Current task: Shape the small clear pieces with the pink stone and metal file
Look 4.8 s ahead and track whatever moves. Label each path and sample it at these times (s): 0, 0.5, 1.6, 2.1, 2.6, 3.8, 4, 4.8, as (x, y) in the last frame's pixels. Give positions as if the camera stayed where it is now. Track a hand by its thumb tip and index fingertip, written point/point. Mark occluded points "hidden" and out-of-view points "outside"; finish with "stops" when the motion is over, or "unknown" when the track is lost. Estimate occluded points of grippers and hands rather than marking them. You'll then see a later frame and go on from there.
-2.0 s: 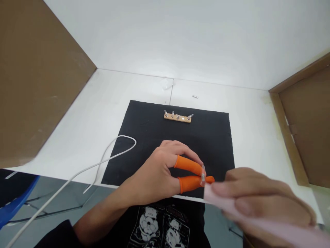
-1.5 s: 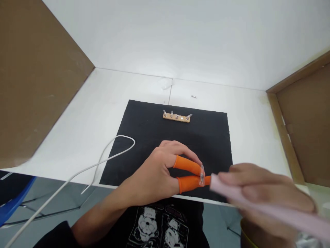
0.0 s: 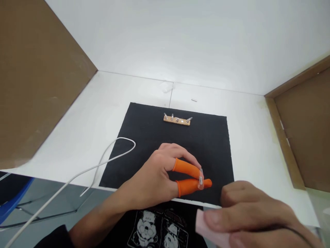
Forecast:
pink nail file: (219, 235) (280, 218) (223, 231) (268, 237) (289, 218) (275, 236) (288, 224) (274, 247)
clear nail tip on small holder: (201, 180) (204, 183) (203, 182) (204, 181) (204, 182) (205, 183) (206, 185) (204, 182)
left hand: (205, 186)/(202, 186) (208, 188)/(205, 189) (205, 186)/(203, 187) (206, 187)/(204, 187) (206, 188)/(204, 190) stops
right hand: (239, 218)/(226, 221) (238, 210)/(242, 212) (253, 237)/(233, 225) (238, 221)/(236, 221) (235, 205)/(253, 206) (237, 219)/(240, 223) (239, 211)/(248, 214) (235, 217)/(238, 221)

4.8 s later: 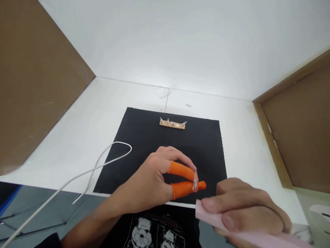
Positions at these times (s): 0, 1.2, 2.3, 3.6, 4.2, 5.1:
pink nail file: (253, 236) hidden (224, 183) (224, 180) (221, 180) (216, 178)
clear nail tip on small holder: (195, 182) (194, 181) (180, 122) stops
left hand: (198, 188)/(196, 190) (197, 186)/(195, 186) (178, 125)/(179, 126) (181, 130)/(177, 126) (188, 129)/(186, 125) (187, 129)/(180, 129)

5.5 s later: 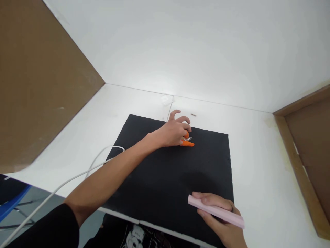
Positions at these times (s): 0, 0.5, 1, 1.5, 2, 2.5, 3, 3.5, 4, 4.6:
pink nail file: (216, 211) (219, 218) (214, 227) (213, 228) (209, 231) outside hidden hidden hidden hidden
clear nail tip on small holder: (189, 138) (171, 160) (159, 164) (161, 163) (163, 164) (169, 191) outside outside outside outside
left hand: (183, 137)/(182, 142) (169, 159)/(166, 164) (161, 166)/(156, 168) (157, 168)/(159, 165) (158, 165)/(161, 167) (170, 197)/(163, 196) outside outside outside outside
right hand: (199, 207)/(201, 203) (200, 213)/(204, 207) (194, 219)/(199, 215) (193, 220)/(198, 215) (189, 224)/(193, 219) (190, 236)/(203, 235) outside outside outside outside

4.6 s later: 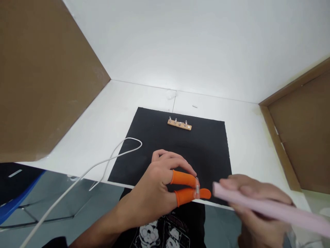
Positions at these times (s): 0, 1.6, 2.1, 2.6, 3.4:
pink nail file: (272, 209) (260, 217) (230, 210) (230, 145) (250, 86)
clear nail tip on small holder: (197, 189) (197, 183) (192, 172) (200, 121) (198, 100)
left hand: (200, 192)/(197, 191) (201, 185)/(198, 187) (195, 173)/(192, 176) (199, 126)/(198, 124) (198, 105)/(197, 104)
right hand: (226, 199)/(239, 197) (227, 208)/(234, 208) (221, 210)/(223, 201) (225, 144)/(227, 136) (219, 102)/(240, 79)

